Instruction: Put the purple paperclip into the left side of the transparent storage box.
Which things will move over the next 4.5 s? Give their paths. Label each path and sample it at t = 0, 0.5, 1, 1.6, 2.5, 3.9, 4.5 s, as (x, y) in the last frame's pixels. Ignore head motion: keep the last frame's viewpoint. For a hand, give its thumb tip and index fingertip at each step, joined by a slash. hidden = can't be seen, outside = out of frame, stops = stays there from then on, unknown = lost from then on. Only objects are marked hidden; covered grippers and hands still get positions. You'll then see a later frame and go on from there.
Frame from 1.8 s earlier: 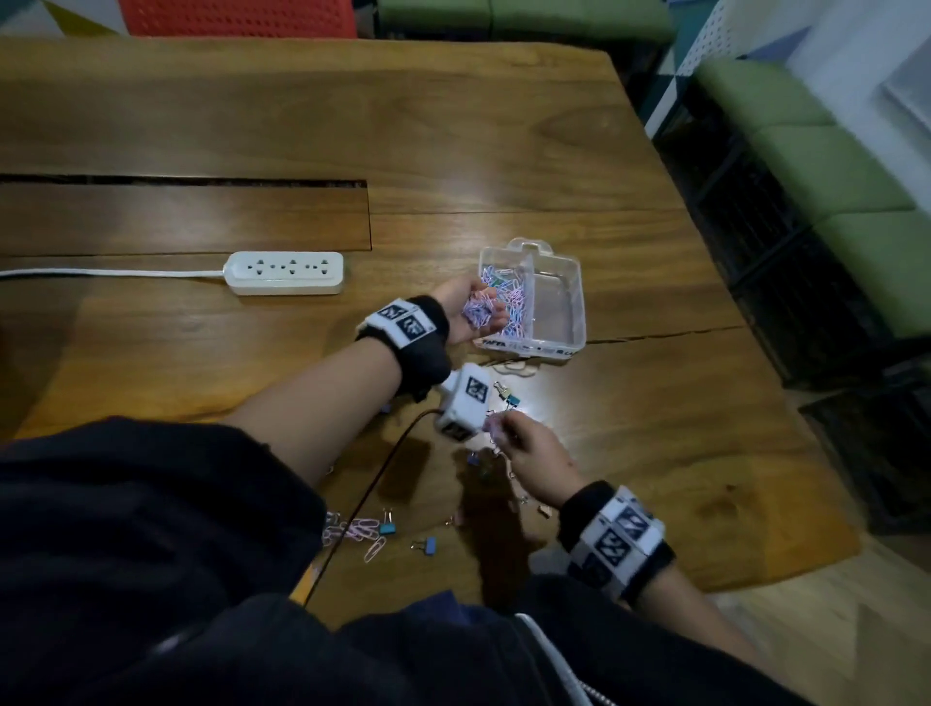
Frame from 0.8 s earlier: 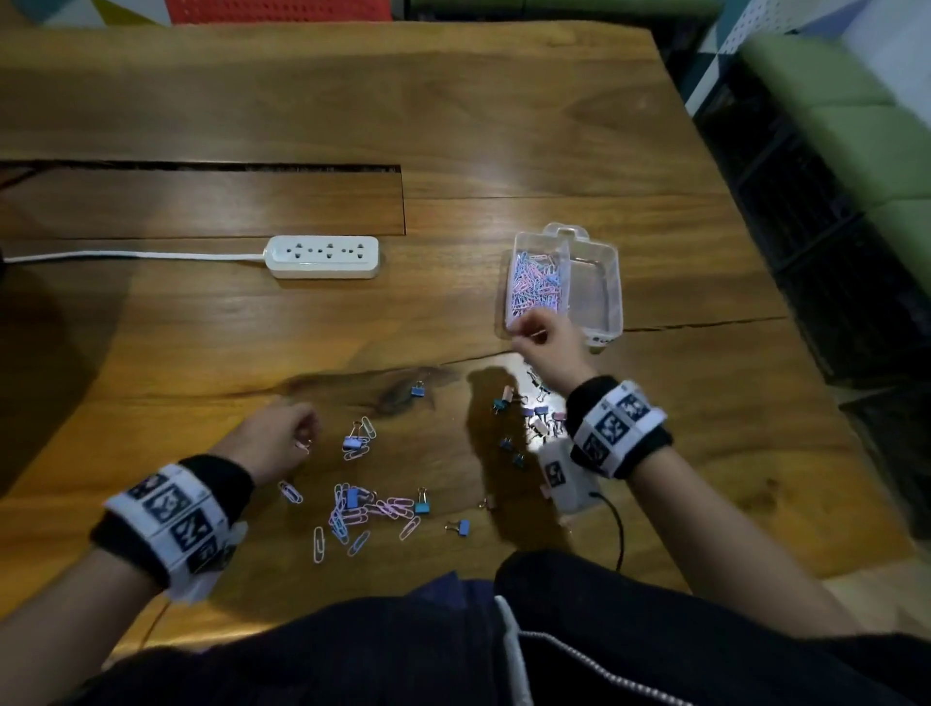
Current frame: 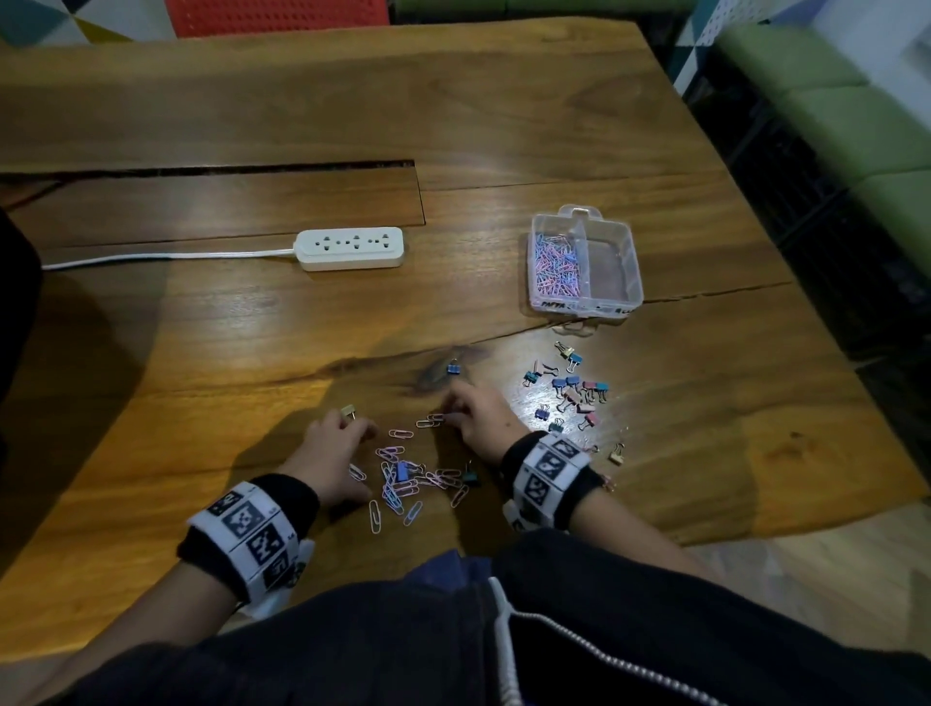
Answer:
bunch of pink and blue paperclips: (403, 482) (416, 478) (426, 470) (414, 472) (397, 447) hidden (386, 454)
blue binder clip: (403, 472) (409, 468) (428, 465) (437, 463) stops
lavender-blue binder clip: (444, 415) (507, 401) stops
left hand: (375, 482)/(378, 419) (413, 483)/(413, 440) (422, 448)/(414, 442) (416, 484)/(389, 454) (406, 419)/(407, 427) (403, 466)/(378, 453) (406, 437)/(401, 435)
right hand: (449, 416)/(441, 408) (436, 456)/(420, 408) (448, 470)/(448, 441) (469, 448)/(459, 435) (508, 420)/(516, 410) (470, 467)/(475, 454) (464, 445)/(472, 458)

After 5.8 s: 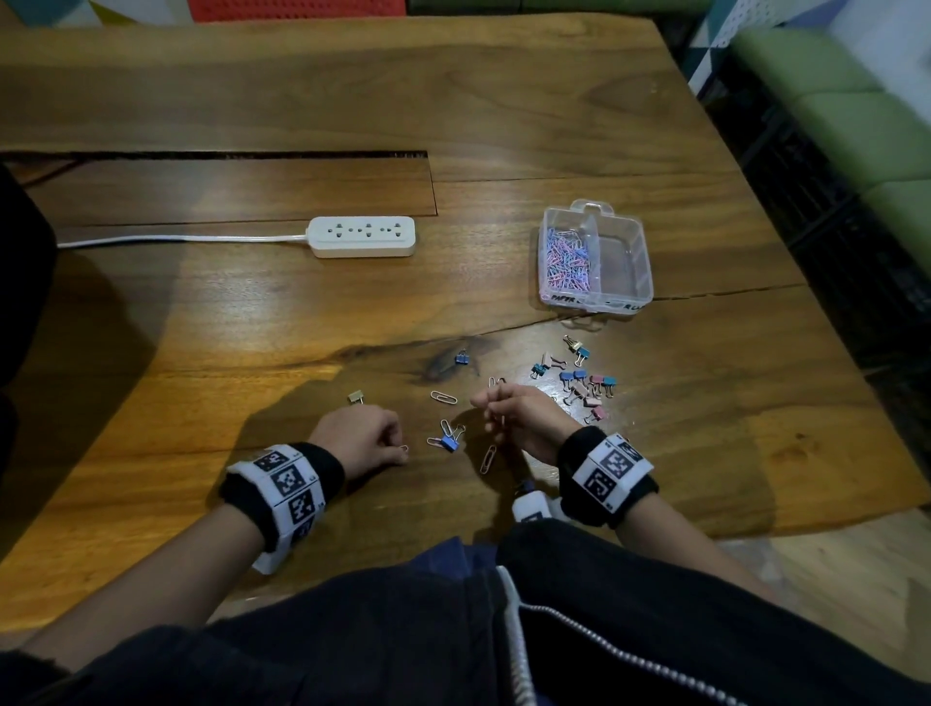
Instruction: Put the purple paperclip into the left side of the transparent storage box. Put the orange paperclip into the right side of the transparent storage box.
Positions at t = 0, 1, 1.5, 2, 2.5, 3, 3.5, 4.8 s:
bunch of pink and blue paperclips: hidden hidden (393, 413) hidden hidden hidden hidden (566, 262)
blue binder clip: (448, 443) (484, 421) stops
left hand: (413, 449)/(401, 442) (457, 435)/(448, 421) (417, 396)/(408, 397) (424, 463)/(417, 453) (453, 389)/(446, 387) (446, 381)/(441, 396) (450, 424)/(448, 413) (509, 295)/(502, 277)
right hand: (490, 408)/(476, 402) (483, 459)/(487, 446) (504, 389)/(494, 386) (486, 380)/(504, 377) (508, 381)/(510, 377) (497, 414)/(513, 427) (496, 441)/(497, 432) (609, 250)/(593, 233)

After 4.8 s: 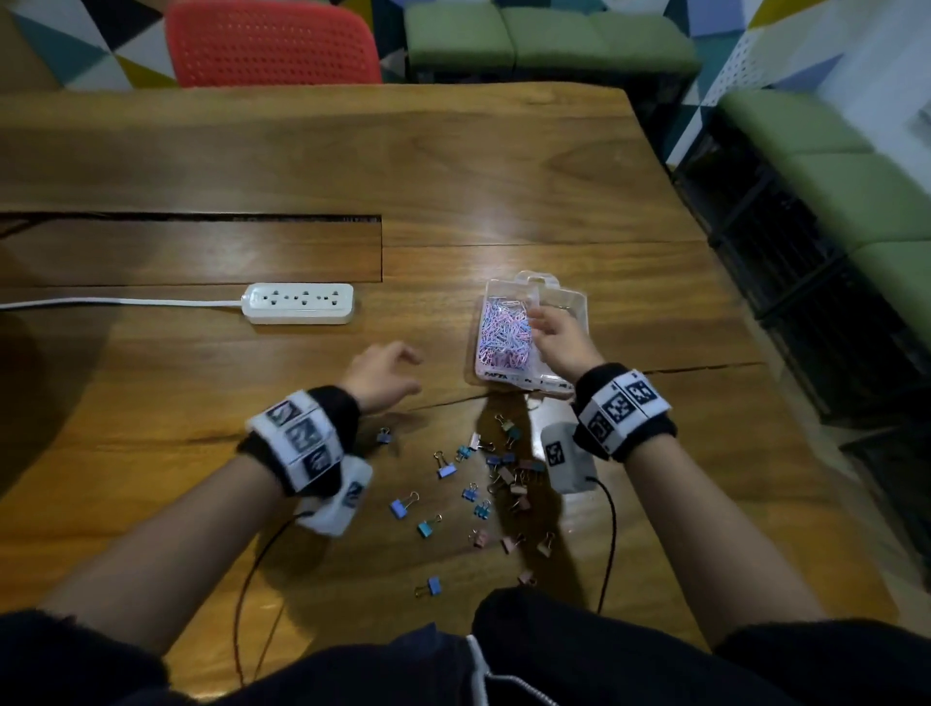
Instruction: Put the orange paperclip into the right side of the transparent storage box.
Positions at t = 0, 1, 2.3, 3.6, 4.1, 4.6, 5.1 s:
bunch of colorful binder clips: (503, 472) (503, 472) (494, 490) (512, 501) (517, 489) (549, 430) (582, 367)
left hand: (426, 378)/(427, 355) (441, 600)/(443, 506) (466, 482)/(473, 462) (505, 481)/(517, 441) (503, 490)/(508, 471) (507, 464)/(516, 460) (550, 373)/(572, 349)
right hand: (536, 333)/(524, 312) (517, 579)/(524, 510) (537, 488)/(537, 483) (581, 415)/(576, 387) (522, 486)/(518, 443) (539, 490)/(533, 473) (538, 505)/(539, 498)

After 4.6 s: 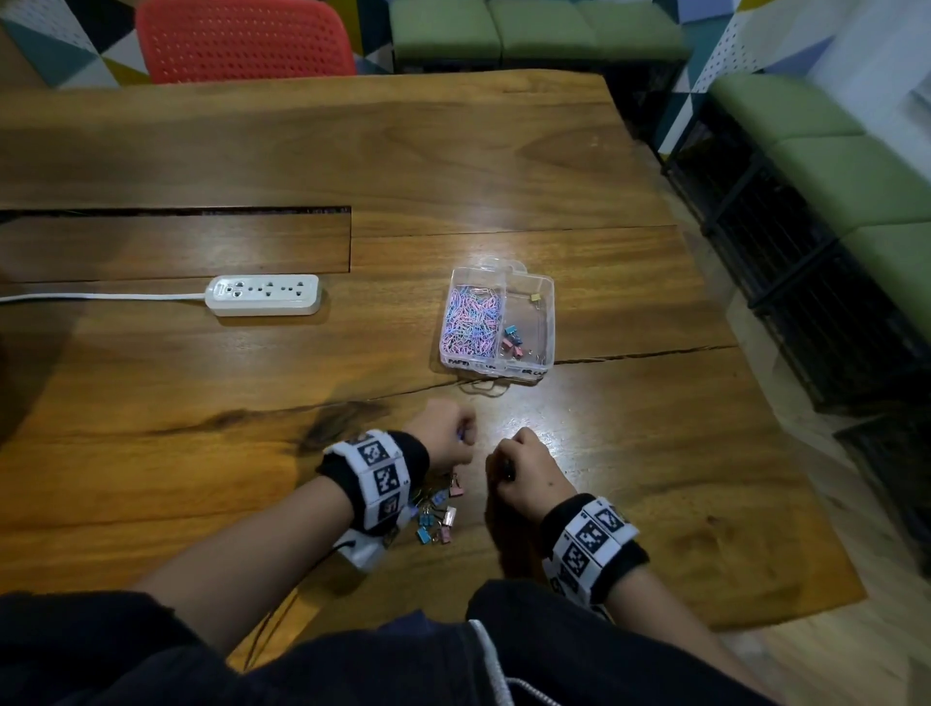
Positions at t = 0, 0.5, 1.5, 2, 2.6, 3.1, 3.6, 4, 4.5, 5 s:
bunch of colorful binder clips: (493, 412) (522, 349) stops
small bunch of teal and pink binder clips: (433, 524) (433, 524) (433, 524) (433, 524) (433, 524) (433, 524) (433, 524) (426, 547) (491, 475) (546, 310)
left hand: (464, 450)/(470, 446) (508, 359)/(531, 334) (428, 504)/(435, 488) (427, 460)/(432, 458) (527, 339)/(534, 319) (398, 543)/(451, 482) (408, 525)/(415, 520) (390, 512)/(394, 519) (463, 453)/(466, 443) (532, 310)/(534, 296)
right hand: (499, 477)/(494, 461) (497, 492)/(497, 484) (514, 358)/(511, 353) (442, 541)/(427, 482) (495, 491)/(488, 483) (523, 448)/(522, 446) (475, 430)/(469, 398) (426, 560)/(410, 511) (484, 498)/(478, 467) (532, 317)/(540, 305)

